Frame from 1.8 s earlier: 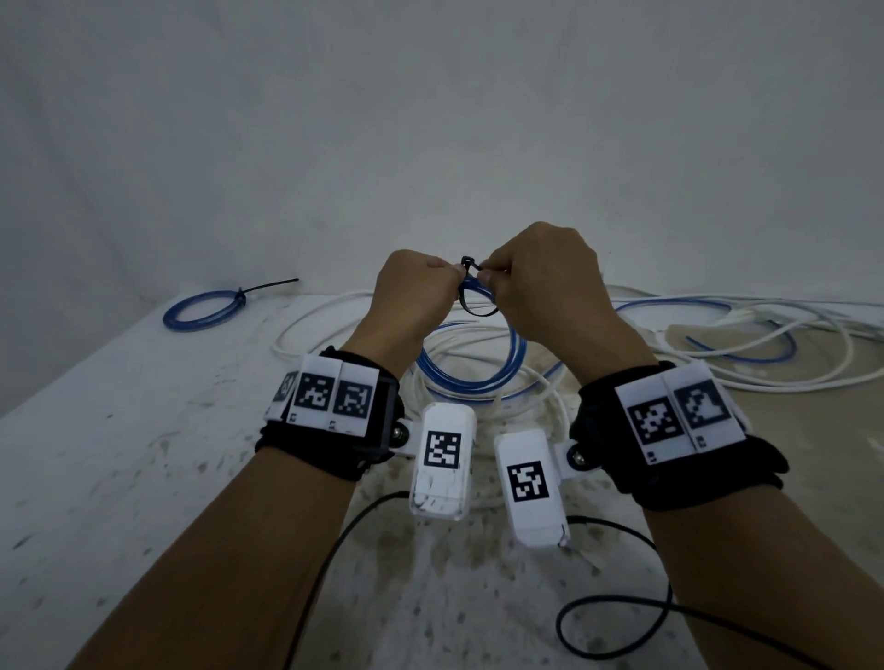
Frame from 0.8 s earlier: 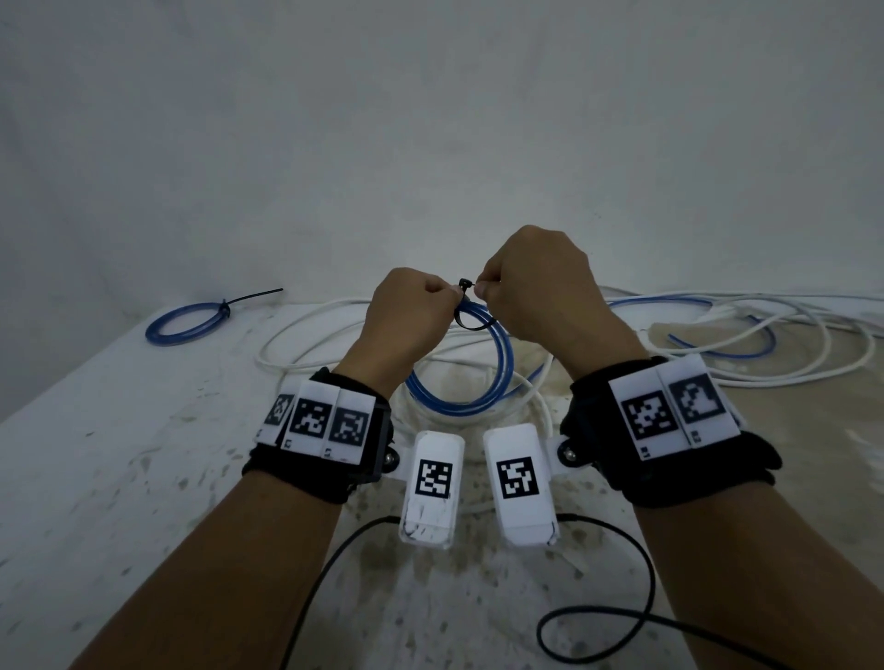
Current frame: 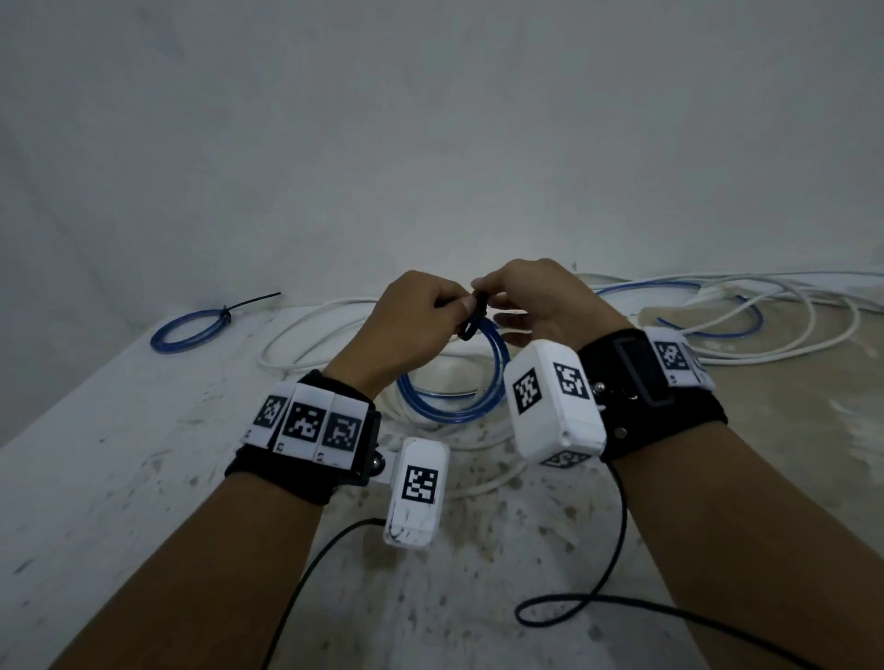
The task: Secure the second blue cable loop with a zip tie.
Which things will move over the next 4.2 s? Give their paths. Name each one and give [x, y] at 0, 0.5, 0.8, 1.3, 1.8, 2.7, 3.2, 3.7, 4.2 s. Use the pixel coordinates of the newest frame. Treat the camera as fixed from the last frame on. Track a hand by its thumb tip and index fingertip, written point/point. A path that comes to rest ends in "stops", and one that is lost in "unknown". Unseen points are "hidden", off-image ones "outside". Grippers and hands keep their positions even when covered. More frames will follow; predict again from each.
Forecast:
coiled blue cable: [453, 373] [442, 341] [446, 328] [425, 327] [436, 356] [432, 398] [430, 380] [419, 421] [400, 423]
black zip tie: [477, 312] [463, 226] [454, 179] [458, 185] [460, 211] [471, 254] [463, 233] [474, 261] [442, 261]
left hand: [471, 295]/[479, 320] [431, 234]/[446, 268] [411, 222]/[424, 252] [412, 202]/[412, 259] [430, 251]/[449, 276] [454, 286]/[451, 322] [451, 263]/[436, 320] [465, 306]/[454, 362] [419, 312]/[409, 366]
right hand: [475, 289]/[473, 295] [453, 191]/[452, 223] [426, 165]/[454, 197] [431, 171]/[448, 195] [439, 210]/[443, 236] [449, 264]/[457, 283] [437, 244]/[439, 263] [462, 275]/[457, 273] [422, 272]/[410, 300]

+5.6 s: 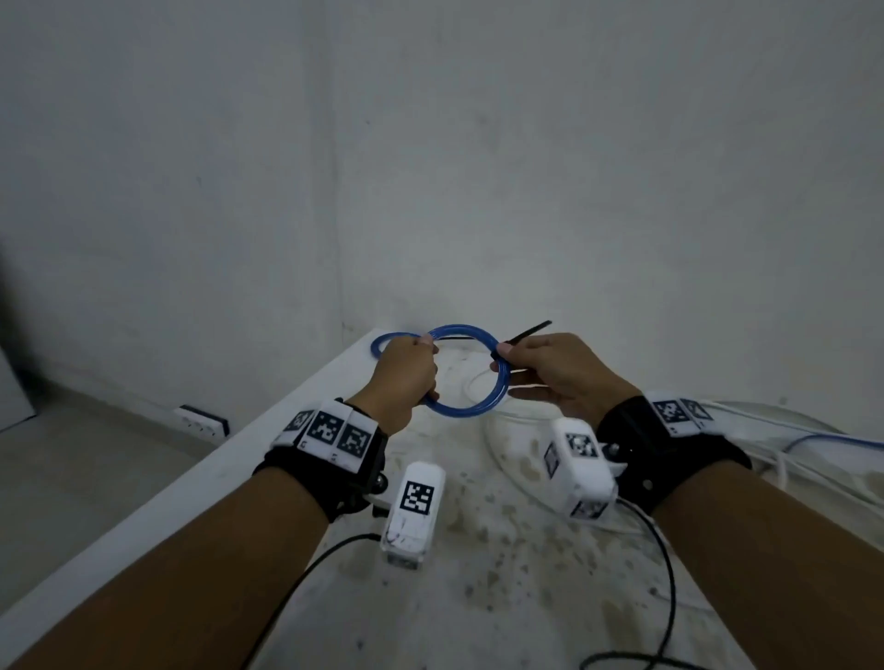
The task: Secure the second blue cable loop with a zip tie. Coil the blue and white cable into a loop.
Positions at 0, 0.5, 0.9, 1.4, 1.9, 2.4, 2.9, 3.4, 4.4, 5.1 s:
coiled blue cable: [463, 370] [407, 323] [400, 335] stops
black zip tie: [524, 336] [438, 330] [475, 332] [447, 342] stops
blue and white cable: [822, 438] [822, 438] [822, 438] [822, 438] [822, 438] [822, 438] [822, 438] [765, 435] [676, 368] [656, 340]
left hand: [425, 339]/[440, 349] [372, 376]/[375, 386] [348, 361]/[355, 364] [356, 369]/[358, 372] [556, 379]/[558, 388] [733, 443]/[728, 455] [738, 463]/[747, 464] [744, 441]/[728, 443] [781, 328]/[761, 333] [762, 279]/[750, 283]
right hand: [499, 346]/[496, 360] [428, 330]/[441, 327] [415, 354]/[427, 359] [432, 342]/[447, 341] [680, 362]/[687, 376] [821, 451]/[834, 468] [803, 480]/[811, 483] [816, 492]/[821, 492] [832, 502]/[825, 505] [772, 449]/[765, 458]

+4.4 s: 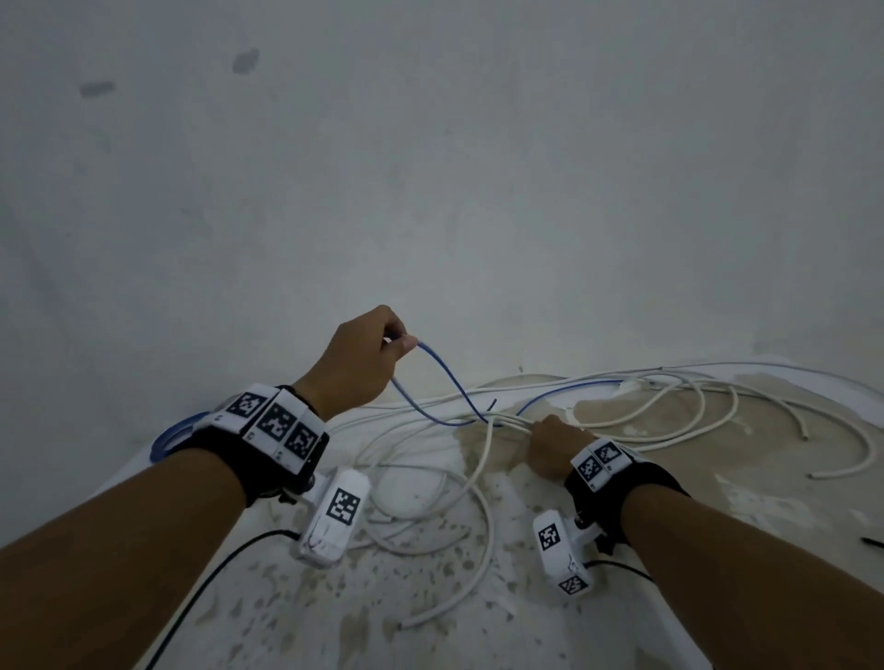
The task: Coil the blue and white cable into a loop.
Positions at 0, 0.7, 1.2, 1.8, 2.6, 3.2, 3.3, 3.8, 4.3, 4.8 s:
blue and white cable: [445, 370] [405, 357] [406, 317] [418, 338] [486, 321] [447, 324] [431, 332] [434, 359] [415, 381] [416, 316]
left hand: [411, 333]/[401, 341] [354, 308]/[349, 313] [326, 297]/[318, 307] [337, 383]/[330, 398] [415, 300]/[415, 261] [419, 339]/[435, 379] [405, 353]/[412, 357] [324, 356]/[344, 345] [310, 349]/[321, 348] [296, 237]/[297, 230]
right hand: [534, 440]/[539, 443] [471, 420]/[478, 427] [470, 383]/[494, 404] [501, 255]/[500, 272] [593, 291]/[567, 299] [535, 246]/[515, 259] [511, 275]/[494, 290] [552, 276]/[535, 309] [503, 294]/[484, 316] [549, 256]/[533, 285]

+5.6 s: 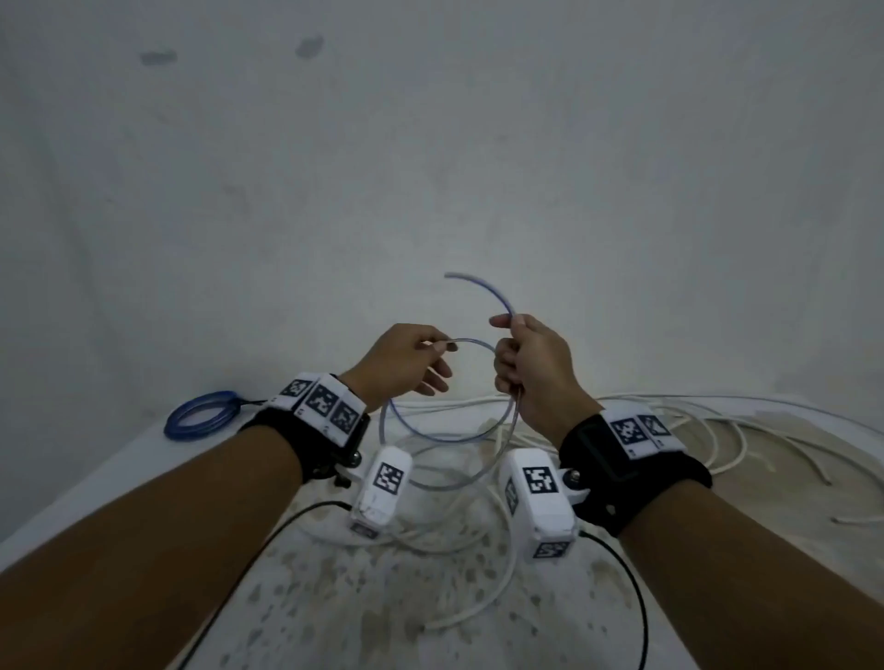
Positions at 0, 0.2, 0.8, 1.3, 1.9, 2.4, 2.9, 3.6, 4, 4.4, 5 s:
blue and white cable: [452, 401] [431, 432] [417, 456] [456, 446] [435, 453] [419, 449] [422, 454] [415, 455] [413, 455] [409, 455] [418, 447]
left hand: [441, 342]/[453, 355] [439, 364]/[445, 370] [368, 406]/[379, 417] [429, 401]/[429, 411] [406, 387]/[423, 399] [406, 388]/[407, 395] [410, 386]/[416, 392] [405, 390]/[409, 402] [398, 382]/[404, 399] [388, 388]/[397, 403] [403, 378]/[412, 396]
right hand: [519, 322]/[494, 326] [461, 356]/[445, 373] [470, 396]/[439, 378] [477, 352]/[461, 385] [451, 387]/[434, 388] [439, 397]/[424, 390] [445, 385]/[438, 405] [430, 398]/[429, 403] [438, 385]/[441, 399] [446, 382]/[447, 397] [407, 385]/[416, 421]

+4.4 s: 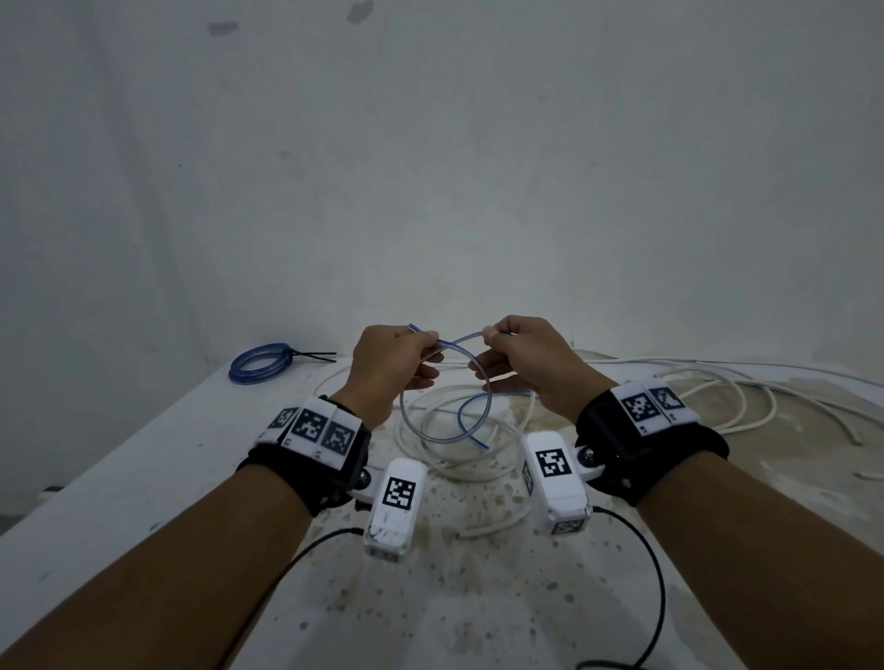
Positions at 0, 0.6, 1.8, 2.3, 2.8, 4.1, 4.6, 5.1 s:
blue and white cable: [449, 391] [457, 382] [586, 292] [565, 299] [480, 303] [476, 333] [469, 329] [455, 331]
left hand: [431, 331]/[438, 346] [445, 322]/[453, 337] [541, 334]/[549, 330] [520, 282]/[537, 295] [445, 257]/[463, 267] [470, 256]/[458, 295] [458, 250]/[452, 288] [447, 248]/[451, 286]
right hand: [484, 327]/[484, 341] [449, 327]/[456, 360] [647, 255]/[629, 268] [619, 273]/[604, 287] [522, 269]/[510, 292] [489, 283]/[481, 314] [502, 268]/[497, 296] [488, 288]/[506, 320]

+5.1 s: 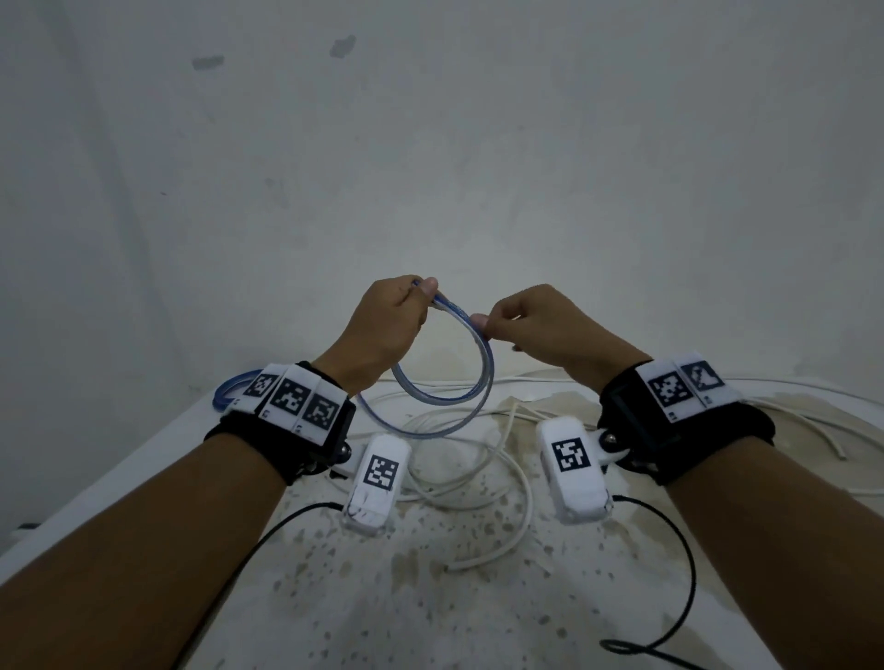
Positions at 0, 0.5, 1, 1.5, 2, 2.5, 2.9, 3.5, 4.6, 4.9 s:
blue and white cable: [439, 358] [447, 366] [444, 366] [469, 316] [451, 330] [451, 333] [471, 306] [462, 311] [444, 307] [442, 324]
left hand: [429, 276]/[433, 313] [435, 284]/[428, 323] [430, 285]/[435, 309] [422, 334]/[439, 339] [407, 281]/[422, 309] [406, 289]/[431, 319] [435, 331]/[455, 348] [395, 337]/[418, 340] [391, 308]/[404, 312] [397, 288]/[413, 289]
right hand: [471, 314]/[489, 346] [465, 305]/[462, 342] [467, 309]/[472, 334] [525, 293]/[509, 314] [488, 316]/[482, 336] [491, 310]/[479, 332] [523, 297]/[505, 314] [515, 299]/[496, 318] [488, 298]/[478, 324] [481, 313]/[470, 338]

